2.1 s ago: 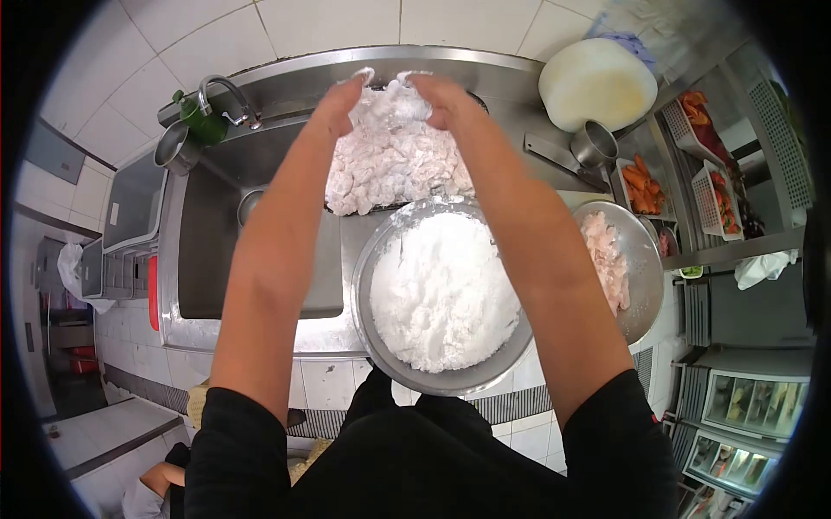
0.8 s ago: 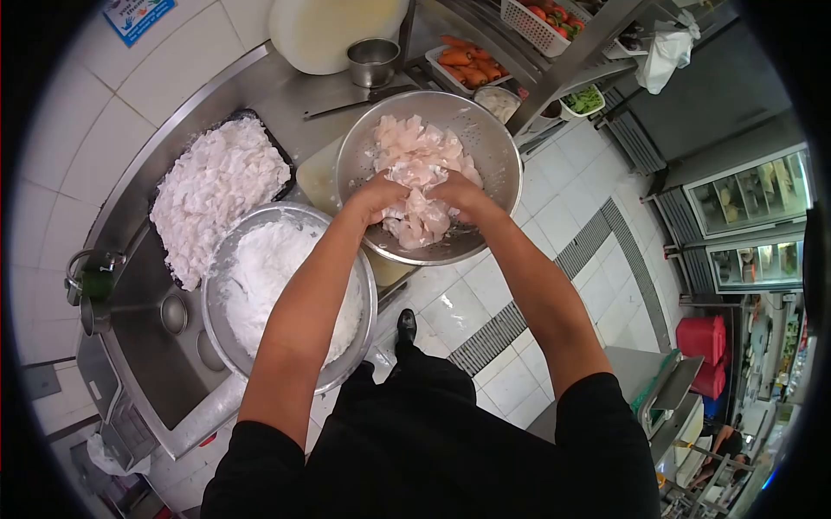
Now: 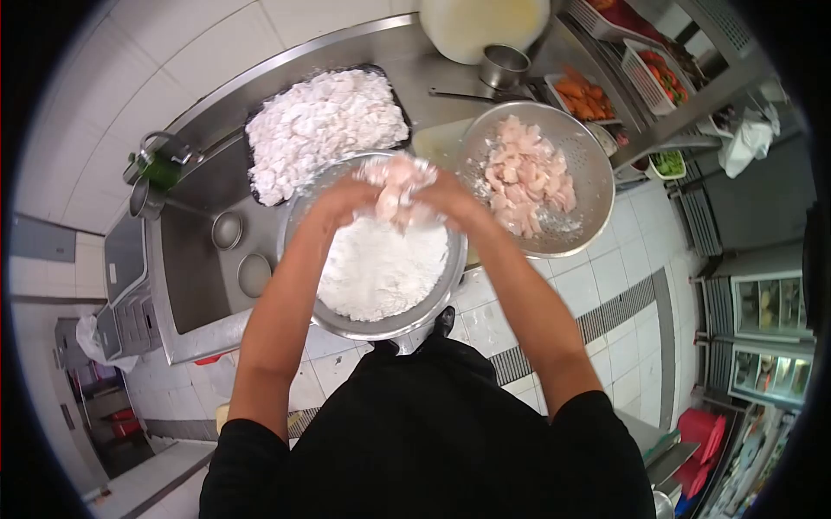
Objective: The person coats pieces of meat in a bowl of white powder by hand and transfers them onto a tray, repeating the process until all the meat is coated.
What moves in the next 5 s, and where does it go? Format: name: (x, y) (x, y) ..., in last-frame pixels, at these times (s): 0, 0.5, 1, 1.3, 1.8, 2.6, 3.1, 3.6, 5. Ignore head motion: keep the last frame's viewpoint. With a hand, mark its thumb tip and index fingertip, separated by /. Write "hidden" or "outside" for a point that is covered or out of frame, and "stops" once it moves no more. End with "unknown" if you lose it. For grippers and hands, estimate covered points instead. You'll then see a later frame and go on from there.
handful of chicken pieces: (399, 186) (361, 230) (366, 220) (366, 220) (362, 221) (365, 228) (360, 241) (361, 227) (368, 244)
left hand: (393, 195)/(399, 178) (352, 220)/(336, 200) (330, 277)/(324, 263) (367, 283)/(357, 273) (358, 226)/(351, 207) (355, 208)/(354, 202) (333, 241)/(321, 224) (344, 216)/(345, 207) (353, 198)/(363, 204)
right hand: (407, 194)/(403, 176) (380, 199)/(388, 181) (414, 273)/(417, 260) (388, 271)/(388, 256) (371, 232)/(374, 195) (364, 209)/(364, 188) (386, 240)/(382, 206) (365, 214)/(363, 184) (360, 207)/(368, 183)

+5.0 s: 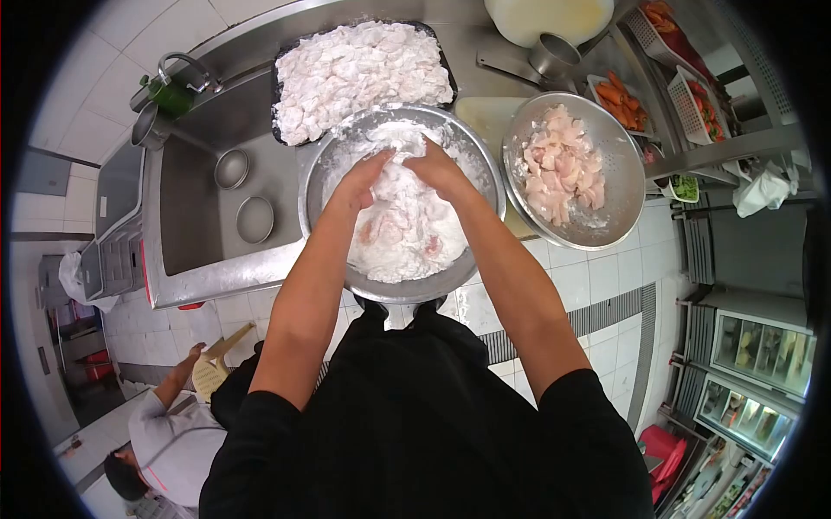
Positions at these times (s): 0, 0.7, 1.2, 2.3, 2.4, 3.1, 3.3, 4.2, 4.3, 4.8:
handful of chicken pieces: (400, 201) (390, 195) (397, 176) (357, 50) (349, 35) hidden hidden hidden hidden hidden
left hand: (394, 150)/(399, 159) (380, 174)/(390, 172) (368, 171)/(357, 154) (356, 56)/(344, 39) (337, 42)/(332, 25) (357, 78)/(349, 56) (396, 164)/(407, 138) (391, 230)/(386, 207) (382, 220)/(375, 202) (370, 177)/(349, 163)
right hand: (404, 160)/(412, 137) (401, 181)/(405, 150) (419, 147)/(419, 125) (368, 25)/(371, 26) (354, 13)/(356, 16) (416, 56)/(419, 55) (432, 177)/(434, 162) (432, 185)/(426, 157) (426, 186)/(417, 163) (430, 176)/(437, 163)

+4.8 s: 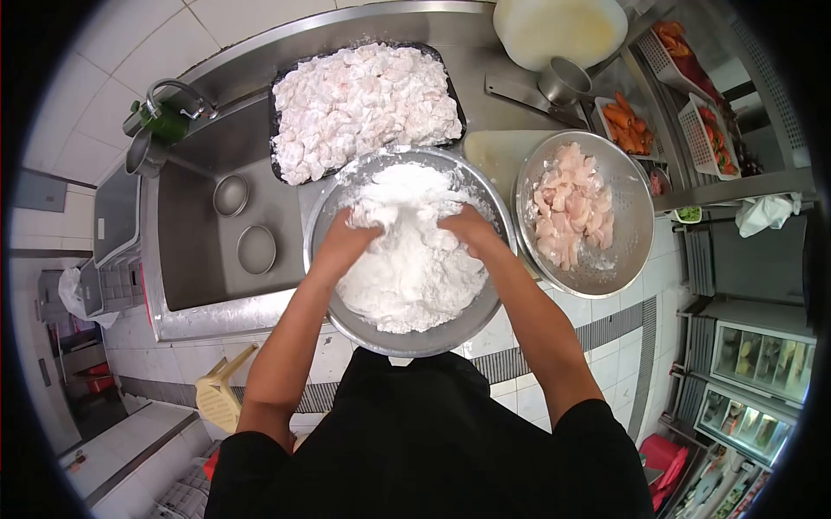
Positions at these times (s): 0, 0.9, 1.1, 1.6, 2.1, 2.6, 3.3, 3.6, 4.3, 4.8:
handful of chicken pieces: hidden hidden hidden (576, 214) (585, 204) (553, 141) (416, 231) (420, 231) (415, 221) (399, 226)
left hand: (378, 230)/(355, 211) (363, 93)/(342, 96) (410, 97)/(376, 88) (573, 202)/(559, 188) (589, 185)/(574, 182) (553, 131)/(513, 121) (401, 201)/(389, 197) (403, 226)/(390, 211) (390, 239)/(377, 217) (391, 215)/(376, 195)
right hand: (439, 224)/(446, 208) (460, 83)/(465, 80) (570, 110)/(566, 106) (598, 209)/(603, 195) (594, 197)/(590, 197) (558, 146)/(554, 137) (437, 201)/(443, 186) (447, 204)/(457, 176) (454, 237)/(464, 199) (422, 212)/(422, 183)

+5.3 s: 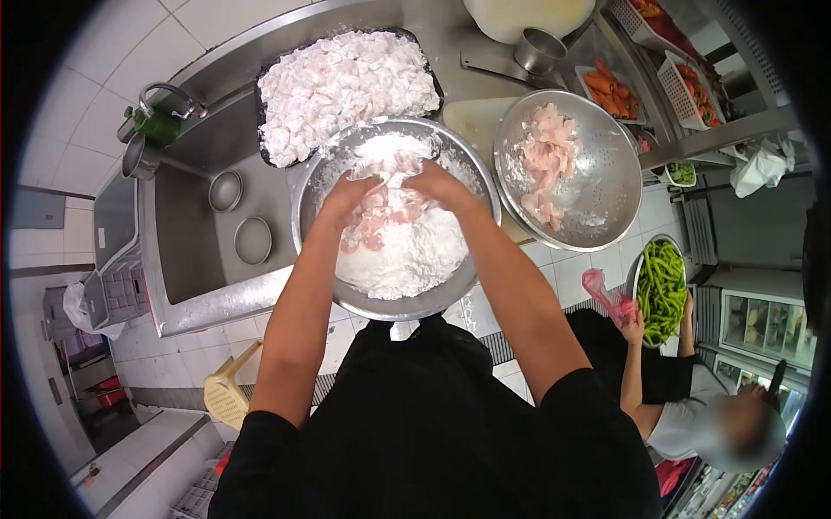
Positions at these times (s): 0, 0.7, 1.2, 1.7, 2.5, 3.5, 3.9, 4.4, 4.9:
handful of chicken pieces: (387, 197) (382, 218) (397, 205) (399, 207) (401, 217) (393, 217) (385, 175) (394, 192) (392, 208)
left hand: (378, 179)/(362, 174) (365, 206)/(364, 200) (368, 203)/(359, 182) (384, 194)/(388, 190) (382, 182)/(366, 171) (383, 208)/(370, 197) (372, 172)/(372, 158) (384, 181)/(386, 170) (389, 236)/(374, 195)
right hand: (401, 185)/(399, 169) (399, 216)/(404, 186) (429, 196)/(430, 174) (408, 192)/(409, 173) (428, 205)/(441, 184) (402, 211)/(405, 185) (403, 153)/(413, 140) (403, 173)/(405, 160) (402, 227)/(402, 189)

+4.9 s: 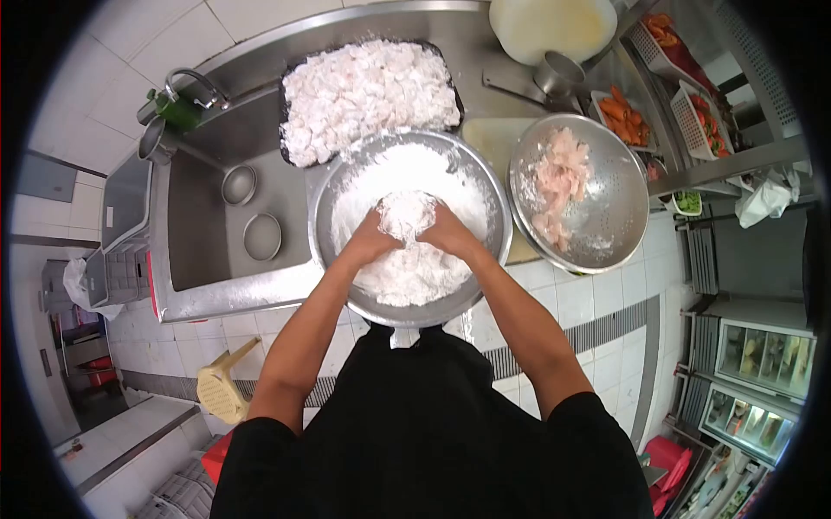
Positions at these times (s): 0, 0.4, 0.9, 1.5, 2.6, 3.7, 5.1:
handful of chicken pieces: (408, 217) (406, 193) (394, 170) (302, 56) hidden hidden hidden
left hand: (403, 243)/(391, 202) (402, 220)/(397, 184) (385, 194)/(374, 168) (295, 54)/(301, 48) (358, 78)/(344, 65) (392, 264)/(395, 234) (382, 216)/(377, 195)
right hand: (416, 236)/(419, 199) (418, 207)/(416, 179) (410, 179)/(411, 157) (308, 43)/(311, 38) (451, 198)/(454, 182) (440, 217)/(443, 201) (469, 81)/(457, 82)

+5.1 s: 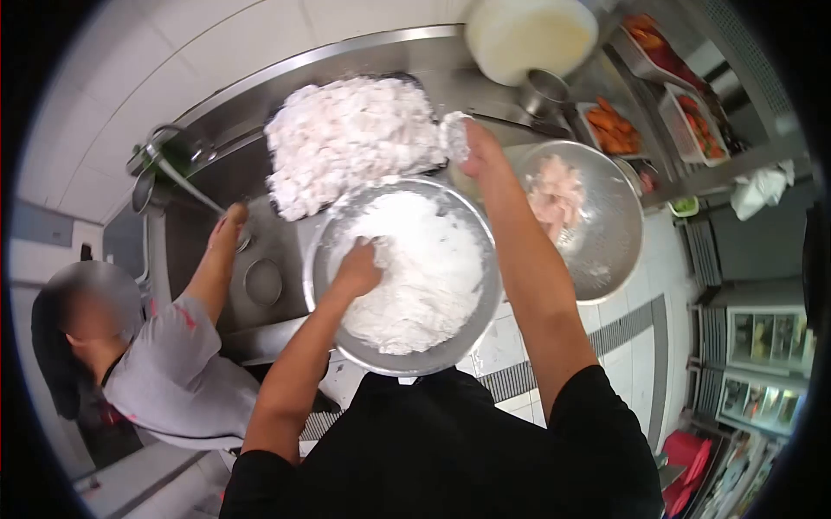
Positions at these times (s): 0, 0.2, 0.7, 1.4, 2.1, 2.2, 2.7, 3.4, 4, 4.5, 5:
handful of chicken pieces: hidden hidden (550, 221) (560, 148) (398, 241) (400, 241) (397, 246) (395, 247) (395, 242) (398, 256) (404, 255)
left hand: (376, 268)/(370, 246) (389, 252)/(381, 231) (548, 199)/(552, 210) (570, 147)/(565, 138) (375, 228)/(372, 214) (386, 219)/(376, 202) (394, 333)/(377, 313) (394, 253)/(389, 232) (384, 245)/(369, 230) (382, 232)/(374, 219) (396, 243)/(394, 231)
right hand: (451, 119)/(439, 120) (532, 125)/(519, 124) (555, 199)/(563, 184) (575, 151)/(572, 147) (426, 218)/(432, 212) (417, 211)/(427, 210) (436, 322)/(440, 304) (405, 257)/(398, 225) (417, 250)/(420, 224) (428, 231)/(427, 211) (401, 249)/(403, 218)

